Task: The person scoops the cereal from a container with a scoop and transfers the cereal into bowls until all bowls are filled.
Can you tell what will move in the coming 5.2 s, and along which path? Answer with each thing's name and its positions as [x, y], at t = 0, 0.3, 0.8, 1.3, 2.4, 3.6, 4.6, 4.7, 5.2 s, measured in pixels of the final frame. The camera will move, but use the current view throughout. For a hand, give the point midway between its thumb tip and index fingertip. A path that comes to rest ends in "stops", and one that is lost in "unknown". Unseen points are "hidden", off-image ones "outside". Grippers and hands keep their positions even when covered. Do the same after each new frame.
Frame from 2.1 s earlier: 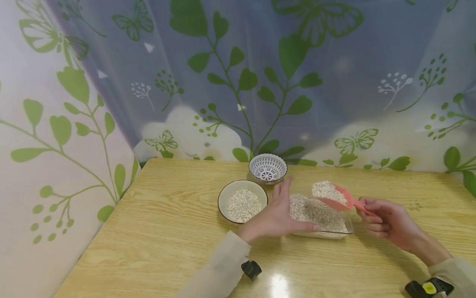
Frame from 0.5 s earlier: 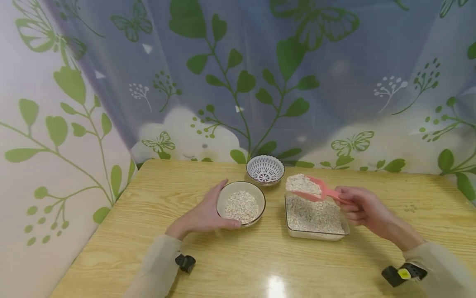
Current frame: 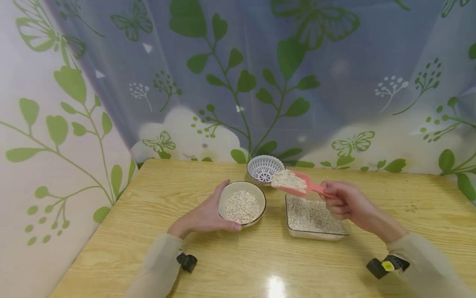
pink plastic scoop: [299, 184] [288, 183] [265, 190] [255, 198] [254, 191] [289, 184] [313, 204] [313, 204] [324, 208]
left hand: [235, 199] [236, 199] [236, 199] [235, 199] [236, 199] [235, 197] [254, 187] [258, 189] [295, 201]
right hand: [320, 192] [310, 191] [285, 194] [272, 201] [273, 203] [307, 190] [335, 206] [336, 207] [346, 209]

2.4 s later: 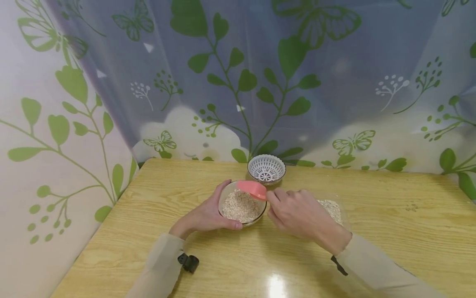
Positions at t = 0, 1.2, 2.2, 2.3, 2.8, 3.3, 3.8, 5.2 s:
pink plastic scoop: [254, 190] [289, 183] [313, 203] [313, 203] [325, 207] [334, 208] [337, 208] [330, 212]
left hand: [237, 198] [236, 196] [254, 186] [258, 188] [296, 200] [307, 205] [298, 205] [299, 205]
right hand: [274, 202] [307, 189] [336, 206] [336, 206] [347, 208] [357, 207] [354, 204] [347, 207]

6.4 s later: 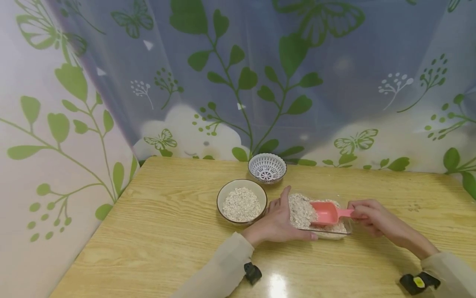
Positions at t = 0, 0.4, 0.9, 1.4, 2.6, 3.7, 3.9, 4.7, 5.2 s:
pink plastic scoop: [328, 214] [328, 213] [331, 211] [331, 213] [328, 215] [330, 212] [336, 206] [337, 195] [332, 191]
right hand: [349, 211] [352, 212] [349, 216] [344, 212] [332, 211] [339, 210] [347, 206] [350, 199] [345, 194]

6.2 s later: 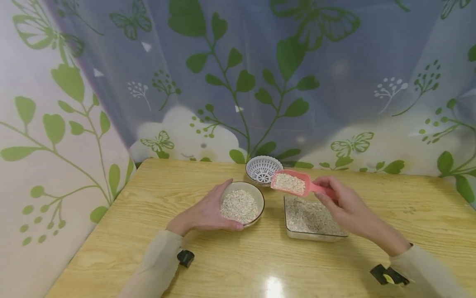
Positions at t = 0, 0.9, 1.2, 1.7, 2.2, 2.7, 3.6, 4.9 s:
pink plastic scoop: [296, 184] [255, 193] [251, 189] [252, 189] [252, 190] [272, 191] [327, 210] [331, 216]
beige bowl with dark rim: [240, 204] [240, 205] [241, 204] [240, 204] [241, 205] [241, 205] [241, 205] [197, 186]
left hand: [237, 199] [237, 199] [238, 199] [238, 199] [237, 198] [245, 199] [256, 205] [216, 184]
right hand: [309, 188] [271, 191] [265, 191] [269, 192] [268, 193] [286, 192] [337, 207] [340, 213]

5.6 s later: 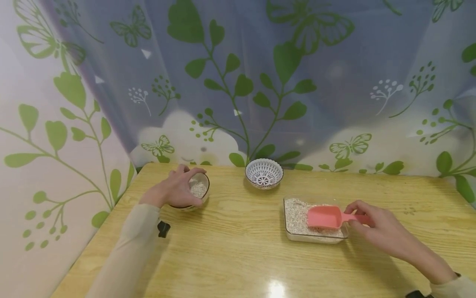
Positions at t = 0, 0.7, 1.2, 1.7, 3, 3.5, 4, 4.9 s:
white bowl with blue pattern: [264, 174] [264, 174] [264, 174] [264, 174] [265, 174] [264, 174] [265, 175] [255, 206]
left hand: [206, 185] [207, 184] [219, 175] [250, 171] [266, 170] [264, 171] [263, 173] [255, 202]

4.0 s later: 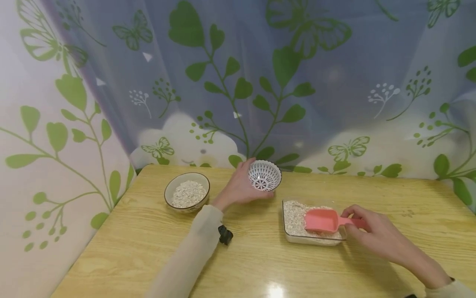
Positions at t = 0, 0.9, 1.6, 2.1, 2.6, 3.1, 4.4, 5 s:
pink plastic scoop: [328, 221] [329, 223] [331, 222] [331, 222] [331, 223] [330, 223] [338, 222] [325, 225]
white bowl with blue pattern: [264, 177] [254, 207] [251, 210] [247, 210] [249, 210] [235, 208] [232, 211] [232, 211]
left hand: [262, 175] [254, 204] [257, 201] [295, 205] [276, 206] [257, 211] [295, 212] [296, 213]
right hand: [336, 219] [337, 221] [339, 221] [339, 222] [338, 222] [338, 222] [341, 216] [325, 221]

